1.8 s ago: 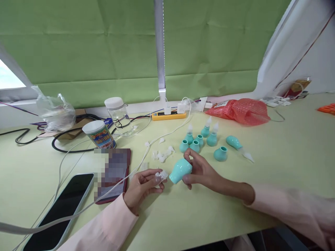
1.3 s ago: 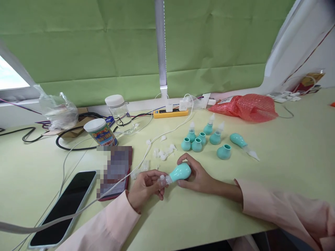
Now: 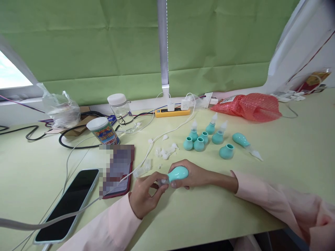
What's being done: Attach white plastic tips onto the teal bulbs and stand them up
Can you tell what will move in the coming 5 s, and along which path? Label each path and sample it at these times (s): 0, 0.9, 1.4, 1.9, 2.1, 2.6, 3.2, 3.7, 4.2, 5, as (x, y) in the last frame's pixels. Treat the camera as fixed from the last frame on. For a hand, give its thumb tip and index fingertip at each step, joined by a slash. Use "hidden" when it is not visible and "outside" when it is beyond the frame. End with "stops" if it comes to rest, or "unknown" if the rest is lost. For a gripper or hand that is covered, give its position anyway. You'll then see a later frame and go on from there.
teal bulb: (178, 174) (191, 167) (191, 170) (190, 171) (191, 170) (194, 169) (193, 172) (190, 165) (196, 152) (196, 153)
clear plastic connector: (165, 181) (179, 165) (177, 166) (177, 167) (178, 167) (180, 168) (179, 167) (181, 160) (195, 146) (197, 149)
white pointed plastic tip: hidden hidden (168, 156) (171, 164) (171, 163) (172, 165) (172, 163) (175, 156) (193, 140) (198, 143)
left hand: (168, 187)/(171, 181) (166, 159)/(165, 156) (168, 156)/(171, 153) (171, 162)/(165, 166) (172, 164)/(171, 159) (172, 166)/(178, 165) (173, 165)/(180, 165) (167, 158)/(173, 156) (163, 167)/(162, 167) (177, 169)/(177, 164)
right hand: (172, 188)/(171, 181) (181, 173)/(183, 166) (182, 174)/(181, 168) (181, 175)/(181, 169) (182, 174)/(182, 167) (184, 175)/(183, 169) (181, 175)/(185, 172) (182, 167)/(182, 161) (195, 150)/(196, 147) (181, 174)/(176, 171)

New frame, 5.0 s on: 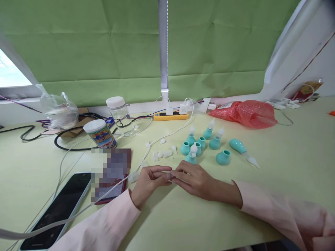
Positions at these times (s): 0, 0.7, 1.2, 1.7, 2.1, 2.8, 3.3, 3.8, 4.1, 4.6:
clear plastic connector: (169, 176) (176, 182) (174, 180) (170, 171) (169, 176) (171, 175) (171, 175) (169, 175) (168, 172) (166, 175)
left hand: (172, 175)/(173, 170) (156, 162)/(158, 154) (154, 161)/(157, 154) (169, 174)/(169, 164) (169, 171)/(165, 177) (173, 180)/(175, 169) (173, 178)/(175, 172) (172, 180)/(175, 172) (173, 175)/(172, 165) (171, 179)/(171, 171)
right hand: (176, 180)/(171, 177) (178, 183)/(174, 185) (175, 181)/(173, 183) (177, 171)/(175, 171) (180, 175)/(179, 174) (179, 173)/(174, 172) (179, 176)/(172, 173) (178, 177)/(170, 174) (188, 168)/(181, 164) (202, 148)/(197, 141)

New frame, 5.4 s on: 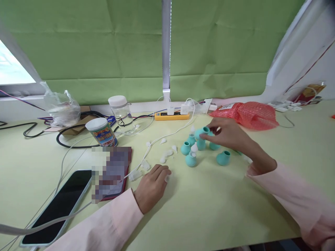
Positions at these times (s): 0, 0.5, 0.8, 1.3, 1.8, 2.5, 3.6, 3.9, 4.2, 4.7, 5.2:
teal bulb: (202, 134) (188, 174) (183, 174) (182, 176) (183, 177) (183, 181) (182, 179) (186, 178) (188, 180) (187, 181) (194, 177)
clear plastic connector: (167, 178) (165, 167) (164, 168) (166, 172) (168, 174) (182, 169) (173, 175) (177, 175) (178, 178) (178, 179) (181, 174)
white pointed plastic tip: (163, 160) (163, 160) (163, 160) (163, 160) (163, 160) (163, 160) (168, 172) (171, 173) (172, 177) (171, 178) (171, 172)
left hand: (167, 177)/(172, 174) (167, 171)/(167, 162) (167, 171)/(166, 167) (171, 177)/(167, 170) (175, 181)/(172, 175) (153, 168)/(158, 159) (169, 171)/(169, 167) (169, 173)/(170, 169) (170, 181)/(172, 173) (171, 181)/(173, 175) (163, 174)/(168, 163)
right hand: (202, 137)/(210, 136) (184, 182)/(182, 170) (177, 179)/(176, 171) (179, 177)/(176, 173) (175, 192)/(177, 178) (180, 180)/(177, 179) (172, 181)/(178, 183) (176, 180)/(182, 180) (180, 185)/(189, 186) (178, 188)/(185, 189) (183, 181)/(177, 173)

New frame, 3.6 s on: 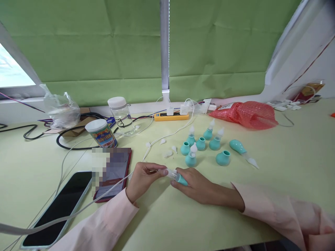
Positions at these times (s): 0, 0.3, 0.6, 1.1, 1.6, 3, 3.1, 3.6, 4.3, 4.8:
teal bulb: (182, 180) (186, 179) (188, 181) (187, 181) (194, 178) (203, 157) stops
clear plastic connector: (173, 175) (177, 175) (178, 179) (178, 180) (181, 174) (206, 150) stops
white pointed plastic tip: (168, 172) (170, 173) (172, 177) (171, 178) (171, 172) (208, 145) stops
clear plastic connector: hidden hidden hidden hidden hidden (166, 170) (169, 178) (171, 177) stops
left hand: (169, 171)/(169, 168) (169, 173)/(170, 169) (170, 181)/(172, 174) (171, 182)/(172, 176) (163, 174)/(168, 163) (170, 171)/(165, 164) (171, 172)/(166, 167) (156, 171)/(157, 176) (159, 172)/(165, 171) (171, 176)/(172, 170)
right hand: (172, 182)/(178, 183) (176, 180)/(182, 181) (180, 185)/(189, 186) (178, 188)/(186, 189) (182, 182)/(177, 173) (174, 187)/(166, 165) (170, 190)/(162, 168) (170, 189)/(166, 171) (172, 182)/(167, 168) (171, 185)/(169, 170)

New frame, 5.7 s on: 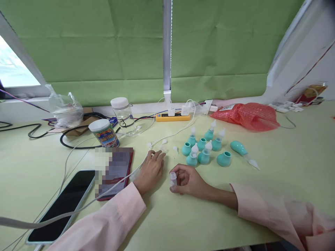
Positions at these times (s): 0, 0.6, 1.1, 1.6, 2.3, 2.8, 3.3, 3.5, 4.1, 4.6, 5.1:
teal bulb: (224, 159) (224, 159) (224, 159) (224, 159) (224, 159) (224, 159) (224, 159) (224, 159) (224, 159) (208, 185) (183, 176)
clear plastic connector: (173, 180) (173, 182) (173, 182) (173, 182) (173, 182) (173, 177) (175, 174) (176, 176) (169, 170) (165, 173) (167, 175)
left hand: (162, 162)/(168, 155) (166, 160)/(166, 155) (161, 158)/(163, 147) (138, 163)/(147, 163) (159, 167)/(163, 153) (150, 164)/(160, 163) (164, 176)/(174, 163) (178, 187)/(183, 171) (176, 172)/(175, 166) (168, 174)/(168, 172) (171, 178)/(170, 174)
right hand: (171, 191)/(172, 178) (171, 193)/(171, 179) (171, 194)/(171, 180) (171, 195)/(171, 180) (172, 194)/(171, 180) (172, 187)/(170, 171) (174, 178)/(172, 165) (177, 177)/(177, 164) (221, 156)/(230, 138) (205, 191)/(200, 180) (181, 181)/(180, 176)

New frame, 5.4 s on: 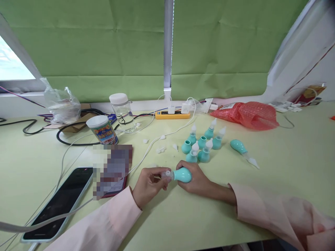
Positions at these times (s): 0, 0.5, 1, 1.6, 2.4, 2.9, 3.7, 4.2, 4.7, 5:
teal bulb: (183, 175) (182, 176) (186, 175) (188, 179) (193, 186) (192, 184) (188, 179) (187, 180) (186, 181) (186, 183)
clear plastic connector: (168, 175) (168, 178) (174, 170) (180, 165) (182, 179) (182, 175) (177, 172) stops
white pointed plastic tip: (175, 146) (175, 146) (175, 146) (175, 146) hidden hidden (169, 166) stops
left hand: (173, 179)/(173, 175) (172, 183)/(177, 178) (154, 161)/(159, 154) (163, 166)/(163, 159) (178, 151)/(185, 143) (175, 150)/(179, 152) (169, 165)/(168, 162) (169, 166)/(169, 164) (169, 167)/(172, 165) (170, 167)/(175, 167)
right hand: (181, 180)/(179, 176) (181, 191)/(179, 183) (174, 183)/(180, 182) (181, 176)/(176, 180) (183, 195)/(180, 193) (182, 190)/(179, 189) (178, 181)/(178, 180) (177, 183)/(179, 183) (176, 182)/(177, 183) (175, 183)/(176, 184)

